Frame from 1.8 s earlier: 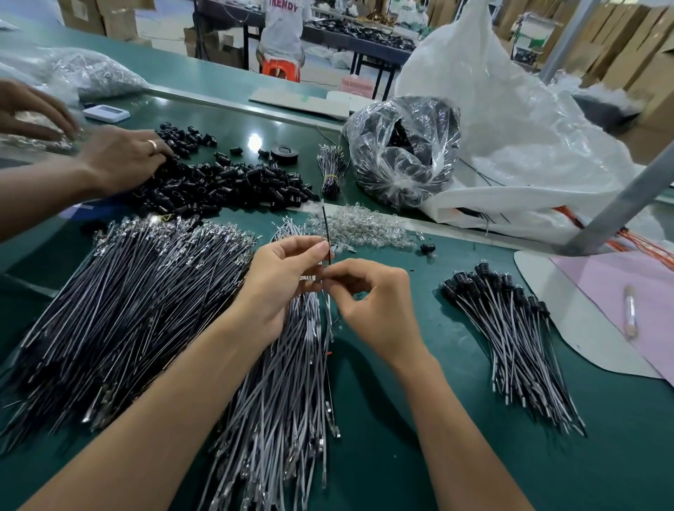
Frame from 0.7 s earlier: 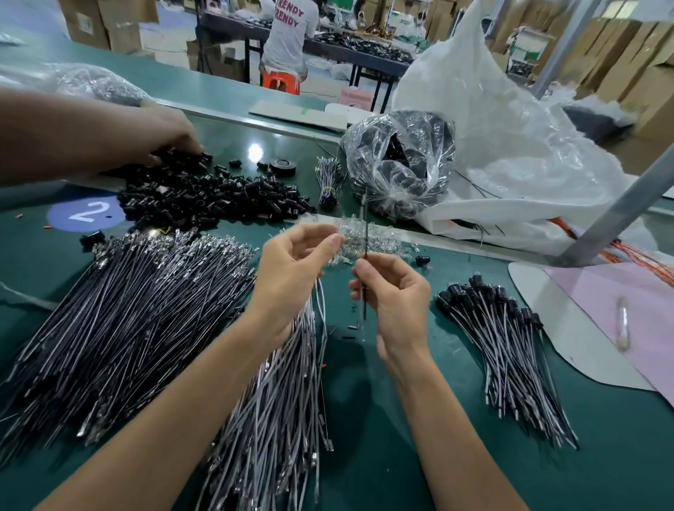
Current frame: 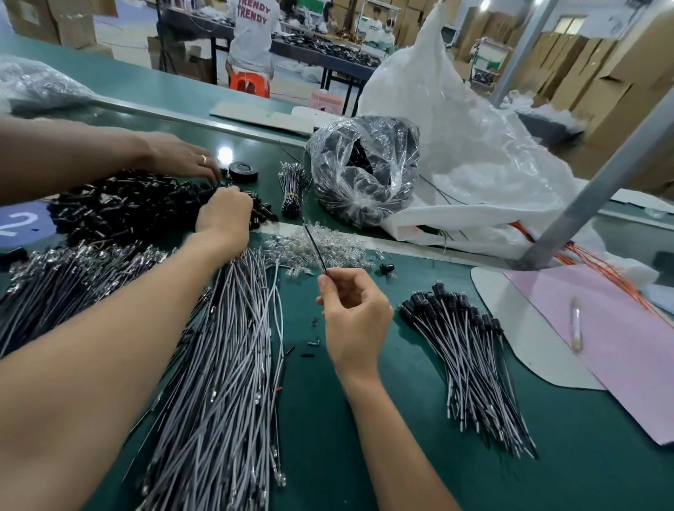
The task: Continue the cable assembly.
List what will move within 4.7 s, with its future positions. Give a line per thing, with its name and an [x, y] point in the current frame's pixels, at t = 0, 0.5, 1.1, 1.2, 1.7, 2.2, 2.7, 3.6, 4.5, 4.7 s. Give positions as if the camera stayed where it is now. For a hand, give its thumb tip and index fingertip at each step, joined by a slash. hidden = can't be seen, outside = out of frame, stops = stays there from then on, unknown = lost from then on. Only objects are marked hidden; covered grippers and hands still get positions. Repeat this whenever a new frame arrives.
black and grey wire pair: [325, 270] [326, 273] [333, 275] [334, 275] [315, 281] [312, 282] [315, 282] [307, 292] [306, 282] [313, 281]
black plastic socket: hidden [267, 220] [281, 271] [284, 282] [243, 254] [252, 260] [256, 262] [271, 271] [265, 270] [253, 260]
left hand: [227, 220]/[239, 210] [273, 222]/[267, 223] [310, 282]/[304, 283] [283, 272]/[286, 265] [238, 263]/[244, 242] [252, 268]/[256, 249] [257, 272]/[263, 256] [272, 276]/[276, 265] [256, 269]/[260, 260] [238, 258]/[240, 252]
right hand: [322, 275]/[323, 276] [323, 275]/[324, 276] [332, 280]/[330, 280] [331, 280]/[329, 279] [314, 287]/[313, 280] [310, 288]/[311, 282] [311, 287]/[313, 281] [311, 298]/[303, 295] [303, 286]/[302, 281] [312, 285]/[311, 282]

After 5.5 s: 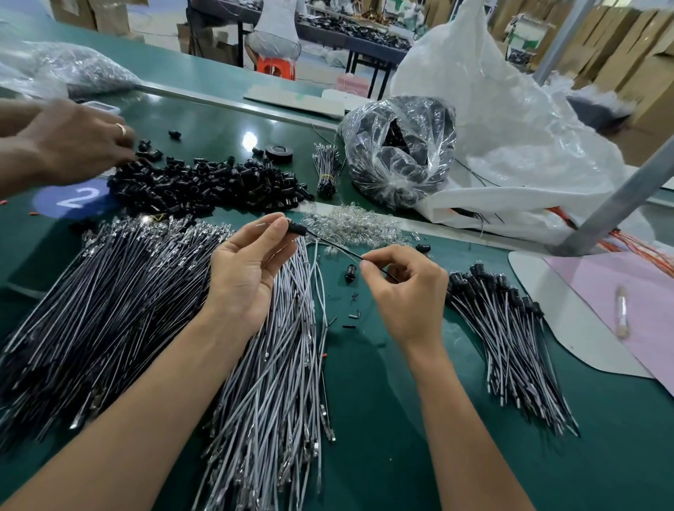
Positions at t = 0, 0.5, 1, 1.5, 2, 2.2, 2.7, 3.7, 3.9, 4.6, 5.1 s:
black and grey wire pair: [359, 258] [347, 261] [336, 258] [322, 232] [357, 316] [346, 319] [345, 315] [339, 307] [331, 300] [336, 296] [335, 304]
black plastic socket: [296, 229] [316, 244] [334, 257] [382, 246] [352, 246] [335, 248] [339, 258] [329, 256] [322, 251] [323, 255] [324, 258]
left hand: [285, 226]/[283, 219] [307, 238]/[304, 221] [324, 246]/[328, 240] [280, 223]/[279, 219] [344, 247]/[356, 252] [341, 251]/[347, 255] [343, 257]/[347, 251] [326, 237]/[330, 234] [318, 232]/[325, 229] [320, 234]/[321, 228] [328, 242]/[327, 237]
right hand: [365, 262]/[362, 263] [351, 265]/[350, 266] [330, 266]/[334, 256] [369, 250]/[375, 243] [344, 261]/[353, 238] [328, 271]/[339, 243] [326, 269]/[337, 240] [323, 271]/[326, 249] [325, 272]/[321, 273] [328, 271]/[323, 270] [320, 272]/[320, 269]

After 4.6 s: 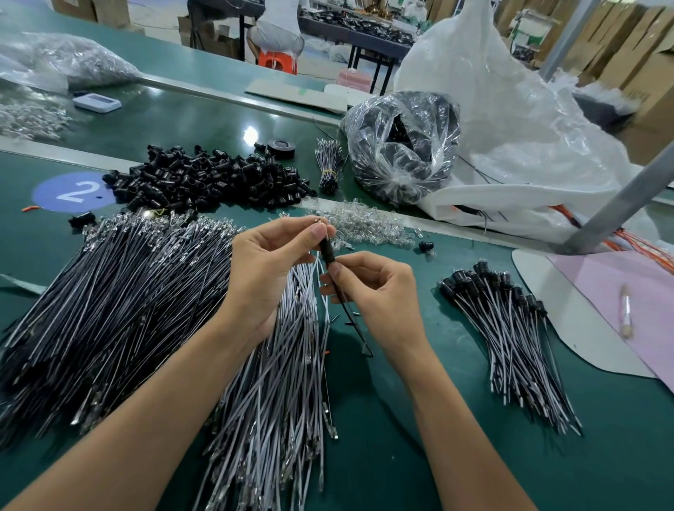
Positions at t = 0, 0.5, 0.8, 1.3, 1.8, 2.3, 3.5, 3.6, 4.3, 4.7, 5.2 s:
black and grey wire pair: [339, 293] [338, 300] [342, 303] [349, 305] [343, 294] [337, 293] [308, 287] [307, 289] [307, 299] [307, 300] hidden
black plastic socket: [326, 251] [328, 254] [324, 251] [336, 241] [335, 232] [332, 228] [340, 246] [339, 246] [349, 265] [347, 262] [352, 269]
small clear plastic insert: hidden hidden hidden hidden hidden hidden hidden hidden [363, 248] [353, 255] [356, 263]
left hand: [324, 230]/[325, 224] [332, 238]/[331, 233] [328, 235]/[325, 233] [349, 250]/[347, 237] [346, 245]/[349, 230] [346, 239]/[348, 226] [334, 257]/[337, 246] [335, 257]/[337, 247] [348, 280]/[348, 266] [347, 270]/[348, 262] [343, 270]/[348, 265]
right hand: [332, 267]/[327, 266] [323, 268]/[324, 265] [323, 268]/[322, 265] [332, 258]/[332, 264] [327, 258]/[328, 264] [324, 262]/[335, 280] [382, 245]/[376, 245] [384, 248]/[379, 250] [363, 251]/[360, 246] [352, 258]/[351, 253] [360, 267]/[355, 261]

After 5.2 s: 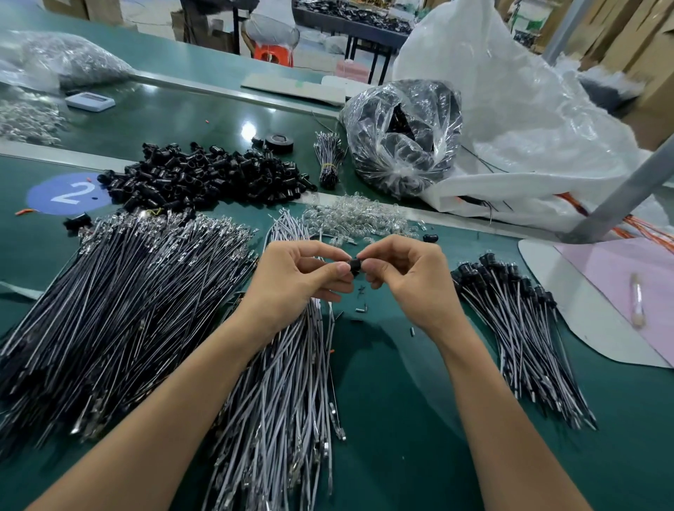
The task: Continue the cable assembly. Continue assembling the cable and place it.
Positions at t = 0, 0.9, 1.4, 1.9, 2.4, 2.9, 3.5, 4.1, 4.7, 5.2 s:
black plastic socket: [355, 266] [359, 256] [614, 225] hidden hidden hidden hidden hidden hidden hidden
grey wire with metal terminal: hidden hidden hidden hidden hidden hidden [389, 243] [385, 273] [373, 250] [395, 242]
black wire with metal terminal: hidden hidden hidden hidden hidden hidden hidden [269, 208] [384, 212] [396, 240]
left hand: [346, 267]/[351, 261] [352, 258]/[358, 257] [289, 226]/[291, 221] [266, 215]/[265, 208] [254, 202]/[256, 199] [265, 204]/[268, 207] [205, 256]/[206, 249] [251, 209]/[266, 201] [344, 239]/[343, 235] [356, 263]/[357, 249]
right hand: [363, 263]/[358, 257] [357, 257]/[355, 245] [620, 213]/[582, 215] [404, 258]/[395, 257] [278, 307]/[298, 284] [281, 303]/[302, 299] [394, 227]/[390, 217] [441, 219]/[435, 218] [407, 213]/[406, 204] [438, 212]/[438, 212]

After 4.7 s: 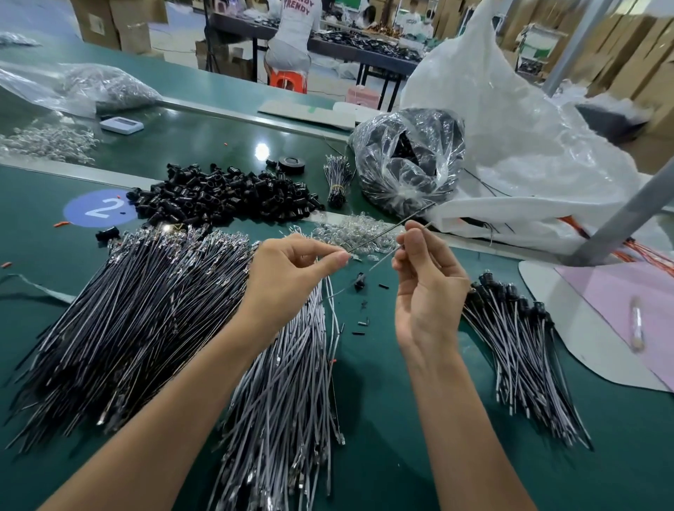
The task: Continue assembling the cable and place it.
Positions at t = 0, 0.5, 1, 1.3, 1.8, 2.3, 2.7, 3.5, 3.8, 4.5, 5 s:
grey wire with metal terminal: [374, 267] [395, 260] [386, 271] [393, 268] [382, 271] [370, 280] [361, 292] [384, 255] [384, 249] [368, 263] [356, 260]
black wire with metal terminal: [385, 232] [396, 258] [406, 252] [393, 265] [382, 270] [369, 283] [360, 296] [384, 253] [384, 248] [368, 262] [356, 259]
black plastic socket: hidden hidden hidden hidden hidden hidden hidden [310, 228] [328, 249] [351, 262] [347, 257]
left hand: [349, 255]/[347, 252] [359, 278]/[360, 265] [354, 270]/[357, 265] [365, 286]/[369, 279] [367, 292]/[374, 286] [285, 215]/[294, 209] [274, 207]/[293, 201] [317, 228]/[315, 222] [330, 257]/[332, 239] [356, 270]/[352, 252] [340, 260]/[339, 247]
right hand: [406, 233]/[404, 226] [435, 233]/[435, 233] [434, 232]/[432, 230] [437, 233]/[437, 231] [412, 234]/[410, 232] [376, 252]/[377, 250] [371, 250]/[371, 250] [375, 245]/[381, 243] [384, 250]/[388, 245] [369, 255]/[374, 253] [354, 261]/[358, 258]

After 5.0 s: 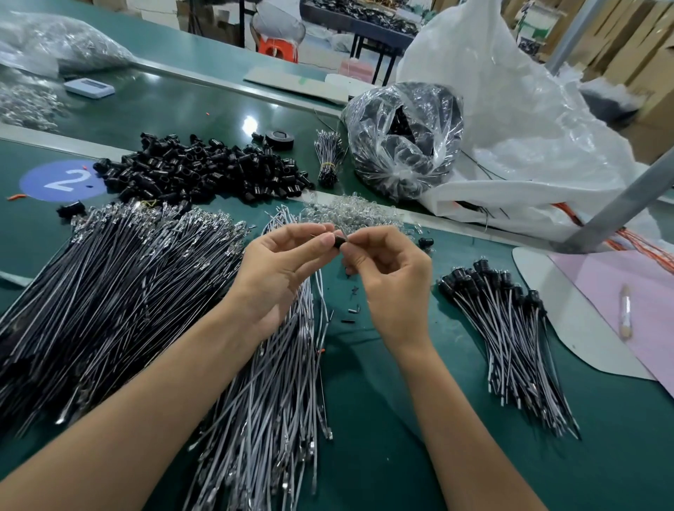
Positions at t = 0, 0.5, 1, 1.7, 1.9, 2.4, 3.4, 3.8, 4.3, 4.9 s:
grey wire with metal terminal: [347, 244] [352, 245] [350, 245] [348, 242] [345, 247] [348, 256] [373, 223] [363, 300] [348, 297] [349, 299]
black wire with metal terminal: [347, 243] [352, 236] [350, 242] [348, 241] [345, 246] [348, 255] [373, 219] [366, 300] [342, 266] [347, 278]
black plastic socket: [337, 241] [318, 227] [323, 231] [333, 237] [337, 241] [339, 252] [437, 223] [340, 241] [333, 244] [334, 246]
left hand: [329, 244]/[328, 230] [306, 230]/[307, 222] [311, 232]/[311, 222] [323, 239]/[322, 230] [324, 239]/[320, 223] [327, 248]/[333, 237] [316, 234]/[318, 211] [350, 252]/[359, 248] [343, 249]/[341, 232] [333, 228]/[333, 223]
right hand: [344, 245]/[349, 242] [361, 244]/[362, 245] [356, 250]/[357, 248] [352, 248]/[354, 248] [343, 254]/[345, 251] [338, 264]/[347, 249] [420, 225]/[408, 216] [343, 255]/[348, 225] [330, 268]/[328, 267] [331, 263]/[336, 265]

